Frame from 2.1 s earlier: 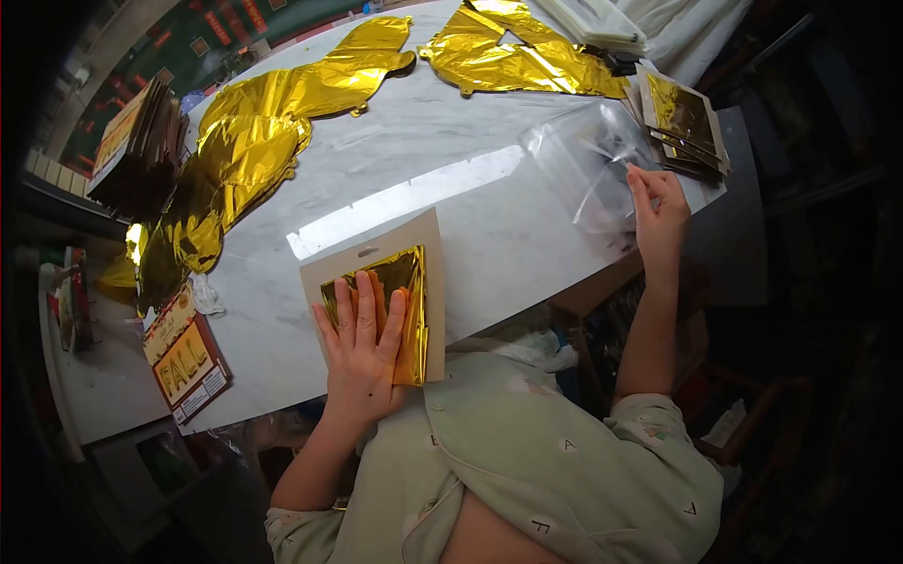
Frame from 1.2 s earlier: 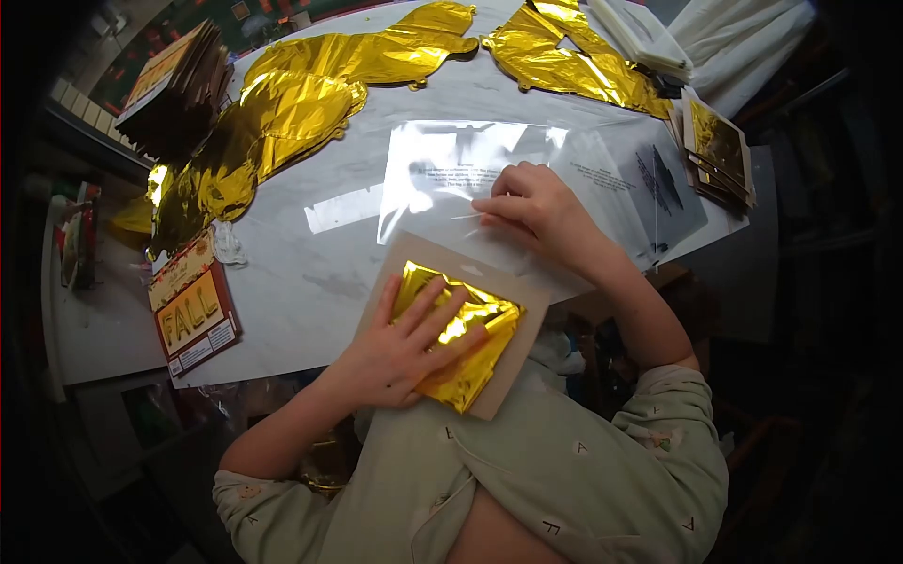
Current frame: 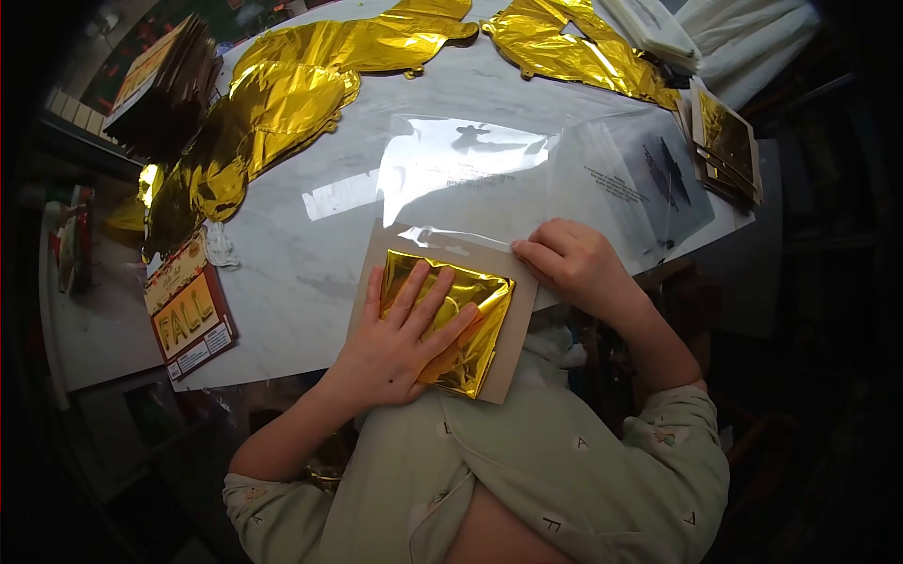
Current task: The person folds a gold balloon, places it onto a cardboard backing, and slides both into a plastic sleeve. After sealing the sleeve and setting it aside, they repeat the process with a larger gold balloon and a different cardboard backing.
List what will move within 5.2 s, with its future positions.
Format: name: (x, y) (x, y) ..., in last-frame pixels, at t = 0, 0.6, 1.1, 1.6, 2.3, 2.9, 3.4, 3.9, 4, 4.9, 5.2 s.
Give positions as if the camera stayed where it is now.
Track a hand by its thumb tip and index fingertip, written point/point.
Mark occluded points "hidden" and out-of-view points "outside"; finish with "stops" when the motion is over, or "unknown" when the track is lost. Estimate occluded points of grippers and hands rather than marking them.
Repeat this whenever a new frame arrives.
folded gold balloon on cardboard backing: (443, 317) (444, 314) (454, 308) (458, 285) (462, 256) (471, 211) (452, 242) (440, 246) (441, 247) (437, 238) (431, 242)
clear plastic sleeve: (466, 182) (466, 199) (475, 200) (476, 204) (476, 209) (473, 207) (452, 235) (440, 242) (440, 243) (436, 235) (429, 240)
left hand: (442, 359)/(473, 307) (445, 353)/(474, 299) (452, 360)/(488, 299) (453, 355)/(486, 289) (450, 343)/(472, 322) (462, 291)/(468, 277) (458, 315)/(468, 296) (457, 325)/(459, 310) (457, 324)/(459, 309) (454, 318)/(457, 304) (440, 345)/(443, 326)
right hand: (532, 260)/(525, 248) (516, 280)/(508, 267) (481, 264)/(452, 212) unknown

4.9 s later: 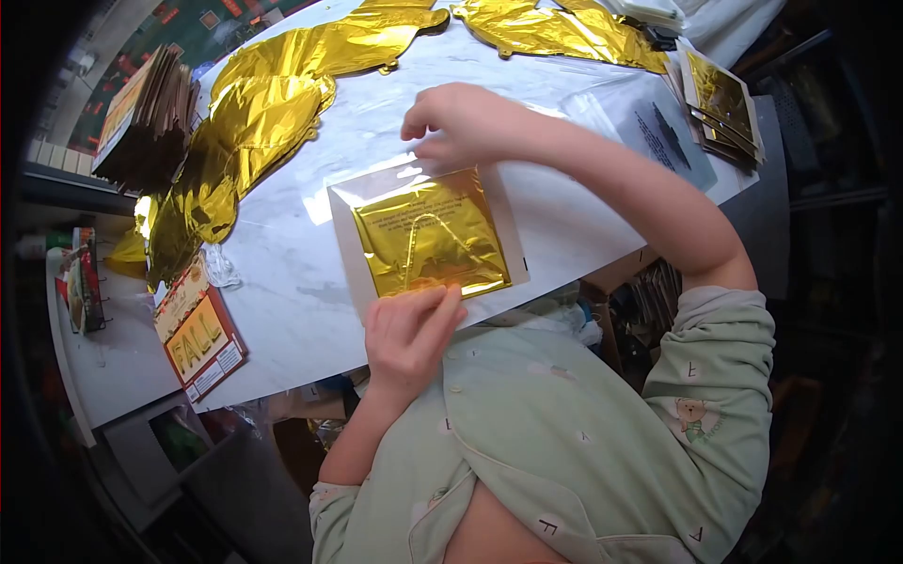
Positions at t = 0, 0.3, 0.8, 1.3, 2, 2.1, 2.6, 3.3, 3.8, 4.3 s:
left hand: (456, 311)/(456, 298) (446, 340)/(446, 321) (429, 350)/(442, 331) (428, 348)/(442, 328) (428, 346)/(444, 326) (428, 345)/(444, 327) (435, 345)/(444, 326) (435, 345)/(444, 324) stops
right hand: (420, 153)/(411, 143) (444, 316)/(432, 304) (440, 321)/(436, 310) (436, 314)/(431, 298) (357, 176)/(366, 173) (360, 178)/(367, 175) (376, 151)/(397, 162) (401, 158)/(408, 162) (382, 168)/(394, 162) (439, 313)/(420, 303)

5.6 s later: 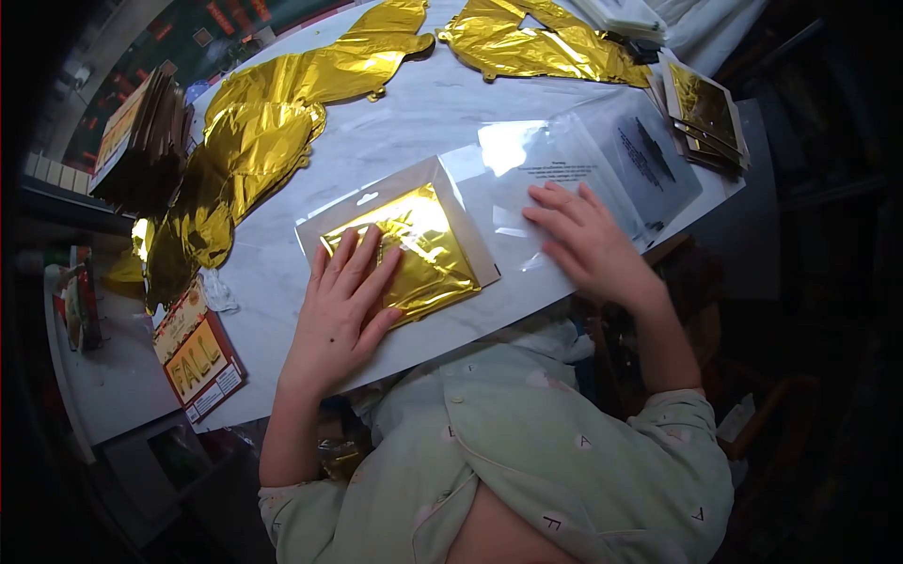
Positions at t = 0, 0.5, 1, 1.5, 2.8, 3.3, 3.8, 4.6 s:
clear plastic sleeve: (564, 180) (604, 167) stops
right hand: (550, 246)/(535, 215) (605, 83)/(604, 83) (599, 76)/(596, 67) (519, 276)/(510, 264) (486, 265)/(472, 249) (480, 280)/(474, 271) (493, 279)/(483, 269) (510, 285)/(511, 274)

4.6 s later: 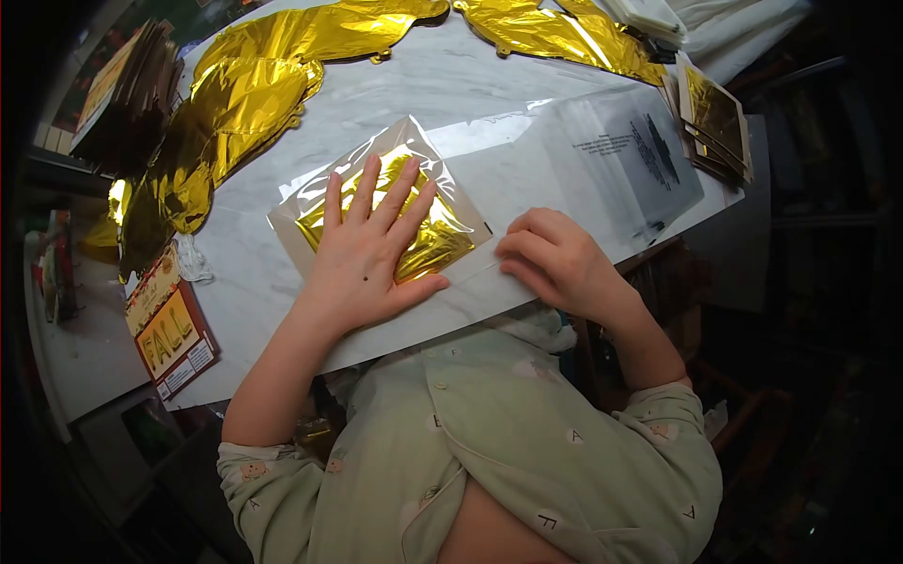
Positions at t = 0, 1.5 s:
folded gold balloon on cardboard backing: (382, 213) (385, 242)
clear plastic sleeve: (382, 211) (385, 241)
left hand: (442, 279)/(431, 184) (365, 370)/(364, 336)
right hand: (509, 272)/(511, 260) (490, 333)/(473, 287)

